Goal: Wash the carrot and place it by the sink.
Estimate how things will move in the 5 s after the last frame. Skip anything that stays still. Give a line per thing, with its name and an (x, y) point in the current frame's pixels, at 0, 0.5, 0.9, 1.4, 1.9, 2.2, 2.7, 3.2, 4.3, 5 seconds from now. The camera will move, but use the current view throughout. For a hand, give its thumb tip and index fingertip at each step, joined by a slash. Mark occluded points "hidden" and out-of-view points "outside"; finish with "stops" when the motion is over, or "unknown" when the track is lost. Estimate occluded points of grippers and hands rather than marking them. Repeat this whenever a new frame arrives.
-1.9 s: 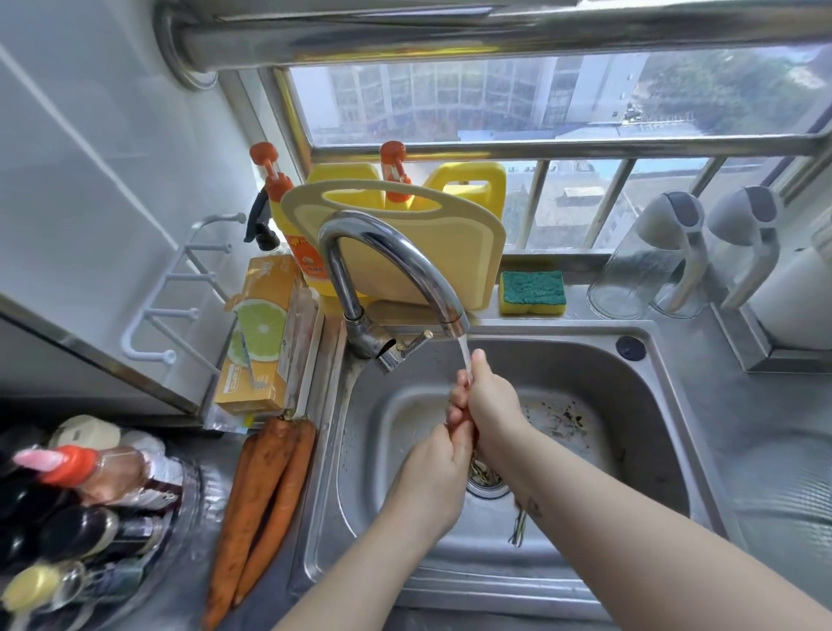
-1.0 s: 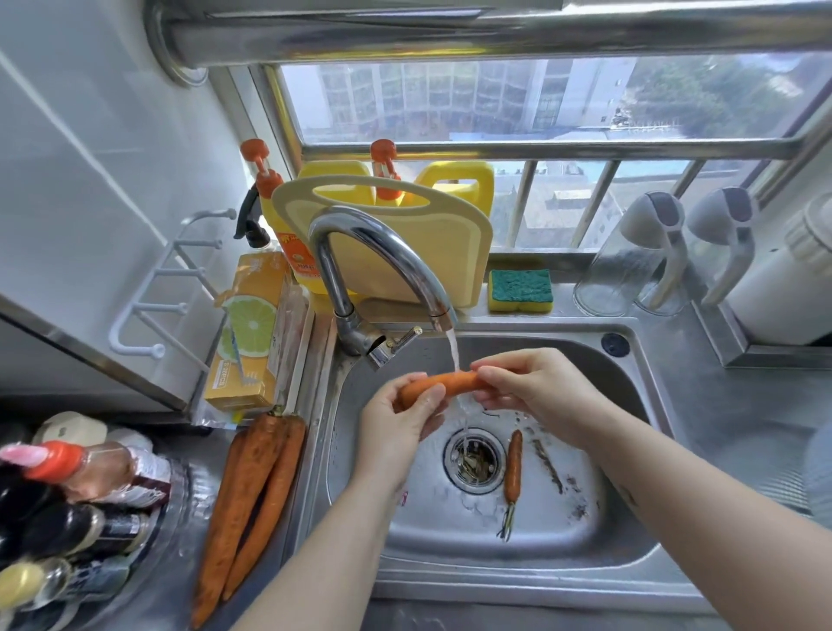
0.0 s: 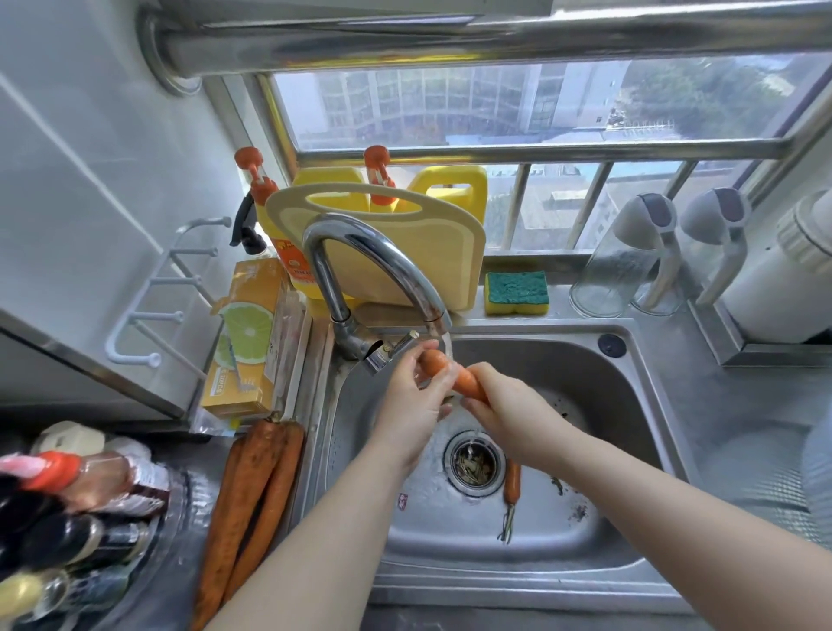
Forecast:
short carrot without stem: (458, 377) (440, 357) (451, 383) (470, 370) (466, 377) (458, 384) (427, 361) (462, 365) (264, 527) (286, 528)
left hand: (455, 360)/(447, 337) (421, 340)/(444, 332) (437, 344)/(455, 345) (442, 337)/(472, 334) (443, 344)/(462, 343) (448, 345)/(449, 355) (407, 340)/(418, 332) (430, 374)/(434, 357) (286, 543)/(264, 488) (429, 476)/(433, 452)
right hand: (459, 396)/(464, 388) (436, 354)/(455, 402) (438, 374)/(450, 405) (458, 366)/(452, 391) (461, 349)/(464, 406) (444, 393)/(460, 371) (423, 328)/(415, 382) (491, 354)/(487, 347) (346, 480)/(341, 483) (522, 485)/(519, 470)

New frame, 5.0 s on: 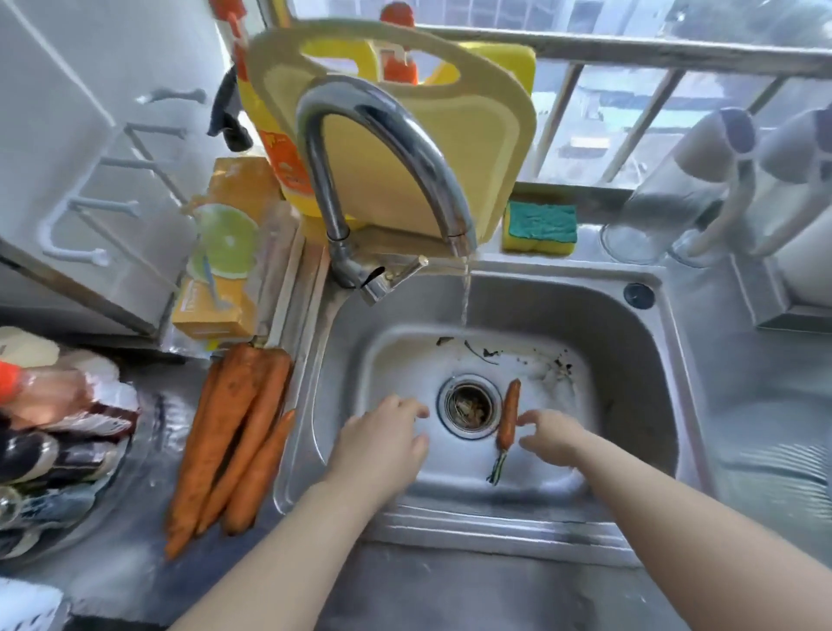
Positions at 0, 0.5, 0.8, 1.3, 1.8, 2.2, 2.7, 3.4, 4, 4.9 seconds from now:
small carrot with green stem: (508, 416) (506, 415) (475, 446) (459, 378) (473, 362) (461, 333) (453, 319) (469, 331) (443, 358) (421, 371)
left hand: (425, 419)/(431, 394) (430, 400)/(433, 387) (431, 400)/(434, 392) (421, 391)/(423, 383) (440, 302)/(458, 310) (453, 295)/(469, 304) (466, 315)/(445, 284) (450, 326)/(471, 323) (451, 353)/(434, 374) (436, 328)/(456, 353)
right hand: (521, 433)/(518, 418) (505, 401)/(517, 421) (469, 436)/(491, 440) (468, 399)/(465, 402) (467, 357)/(488, 397) (463, 342)/(453, 351) (465, 330)/(475, 374) (477, 288)/(497, 306) (454, 324)/(448, 330) (443, 322)/(425, 320)

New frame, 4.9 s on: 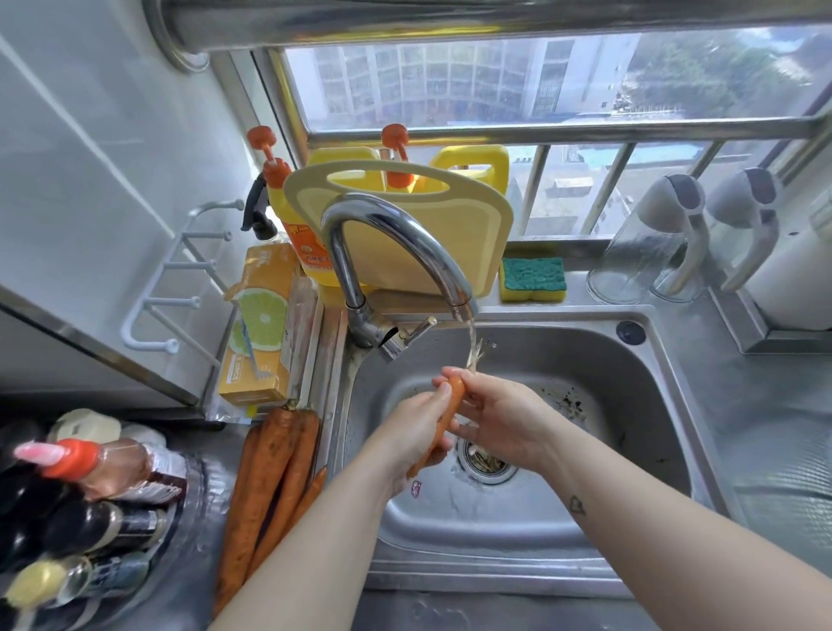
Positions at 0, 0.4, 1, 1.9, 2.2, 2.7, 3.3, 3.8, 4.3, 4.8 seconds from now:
small carrot with green stem: (442, 419) (453, 414) (444, 403) (458, 388) (448, 391) (470, 415) (436, 427) (463, 391) (451, 387) (452, 378)
left hand: (450, 380)/(470, 401) (460, 373)/(477, 394) (431, 373)/(450, 390) (443, 353)/(468, 395) (433, 355)/(456, 400) (476, 361)/(498, 379) (433, 359)/(462, 405) (477, 379)/(476, 373) (468, 380)/(458, 372) (465, 379)/(475, 367)
right hand: (456, 373)/(439, 373) (474, 357)/(442, 374) (464, 337)/(444, 359) (473, 364)/(458, 360) (465, 373)/(457, 367) (488, 361)/(470, 358) (438, 369)/(415, 388) (453, 362)/(441, 378) (461, 365)/(455, 369) (466, 365)/(462, 372)

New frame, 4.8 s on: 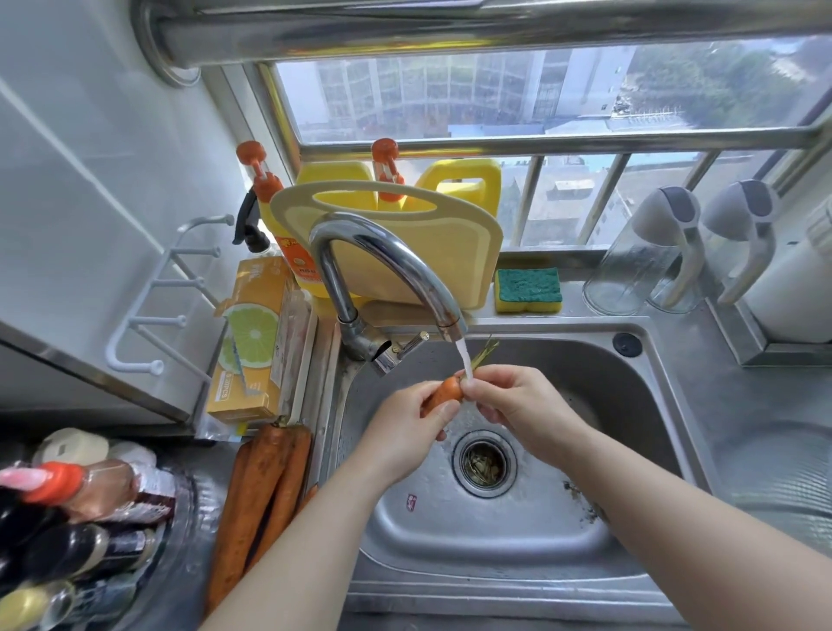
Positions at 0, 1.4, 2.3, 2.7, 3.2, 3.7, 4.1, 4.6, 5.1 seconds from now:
small carrot with green stem: (443, 396) (465, 405) (443, 424) (452, 425) (456, 417) (451, 431) (459, 392) (457, 391) (463, 404)
left hand: (457, 397)/(467, 384) (477, 372)/(484, 412) (448, 369)/(477, 394) (457, 365)/(480, 406) (457, 368)/(489, 384) (482, 403)/(503, 396) (465, 389)/(464, 398) (459, 381)/(462, 402) (452, 402)/(477, 400)
right hand: (458, 382)/(454, 390) (466, 360)/(461, 382) (452, 381)/(442, 389) (454, 376)/(448, 396) (478, 370)/(461, 392) (469, 406)/(481, 387) (479, 385)/(457, 379) (465, 387)/(453, 382) (479, 416)/(467, 389)

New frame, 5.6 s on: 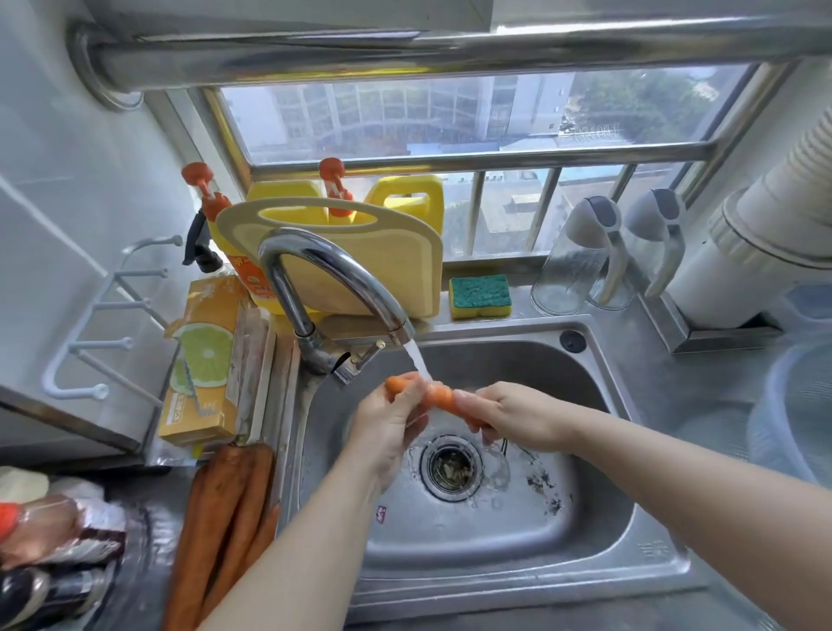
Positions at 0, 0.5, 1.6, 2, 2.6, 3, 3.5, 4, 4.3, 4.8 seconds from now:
small carrot with green stem: (438, 394) (424, 391) (446, 419) (456, 410) (454, 414) (442, 408) (437, 404) (458, 402) (420, 397) (404, 388)
left hand: (427, 377)/(427, 374) (400, 362)/(422, 352) (429, 373)/(435, 359) (426, 378)/(435, 376) (418, 371)/(438, 375) (423, 374)/(434, 378) (411, 381)/(431, 371) (419, 374)/(433, 371) (410, 384)/(401, 360) (400, 376)/(391, 352)
right hand: (443, 389)/(474, 433) (423, 384)/(423, 416) (433, 401)/(444, 441) (462, 425)/(473, 420) (457, 410)/(445, 433) (441, 395)/(433, 433) (448, 409)/(451, 427) (460, 411)/(459, 393) (426, 387)/(435, 419) (418, 390)/(411, 397)

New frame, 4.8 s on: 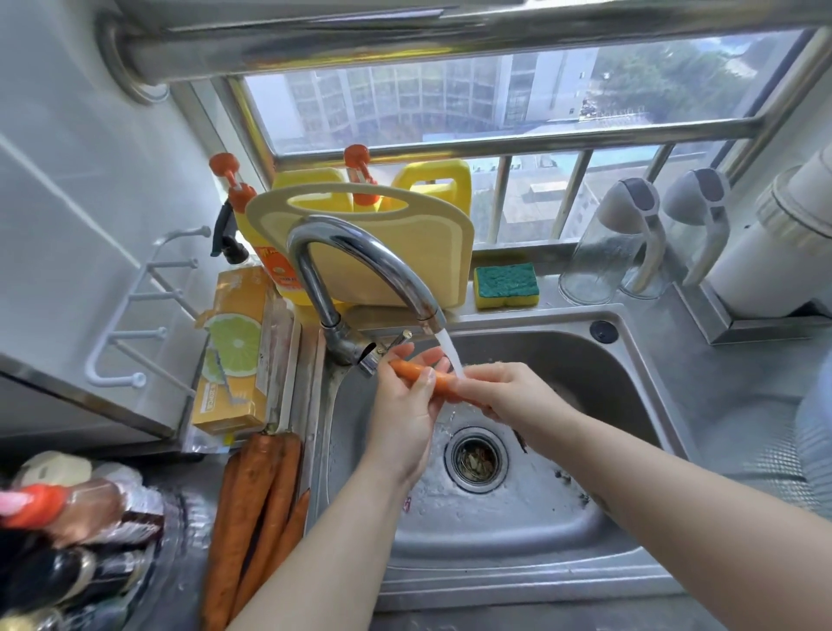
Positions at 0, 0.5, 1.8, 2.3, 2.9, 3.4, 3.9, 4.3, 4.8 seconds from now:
small carrot with green stem: (433, 379) (447, 384) (408, 390) (421, 407) (450, 384) (478, 381) (431, 415) (333, 463) (287, 513)
left hand: (429, 366)/(419, 342) (434, 367)/(427, 343) (365, 384)/(384, 385) (384, 400)/(400, 410) (417, 389)/(429, 387) (444, 392)/(459, 380) (441, 424)/(439, 399) (330, 468)/(318, 444) (281, 561)/(275, 530)
right hand: (448, 380)/(440, 388) (454, 372)/(444, 390) (436, 356)/(430, 384) (460, 397)/(454, 390) (491, 342)/(479, 362) (470, 376)/(473, 372) (442, 370)/(438, 376) (427, 416)/(431, 422) (388, 440)/(387, 446)

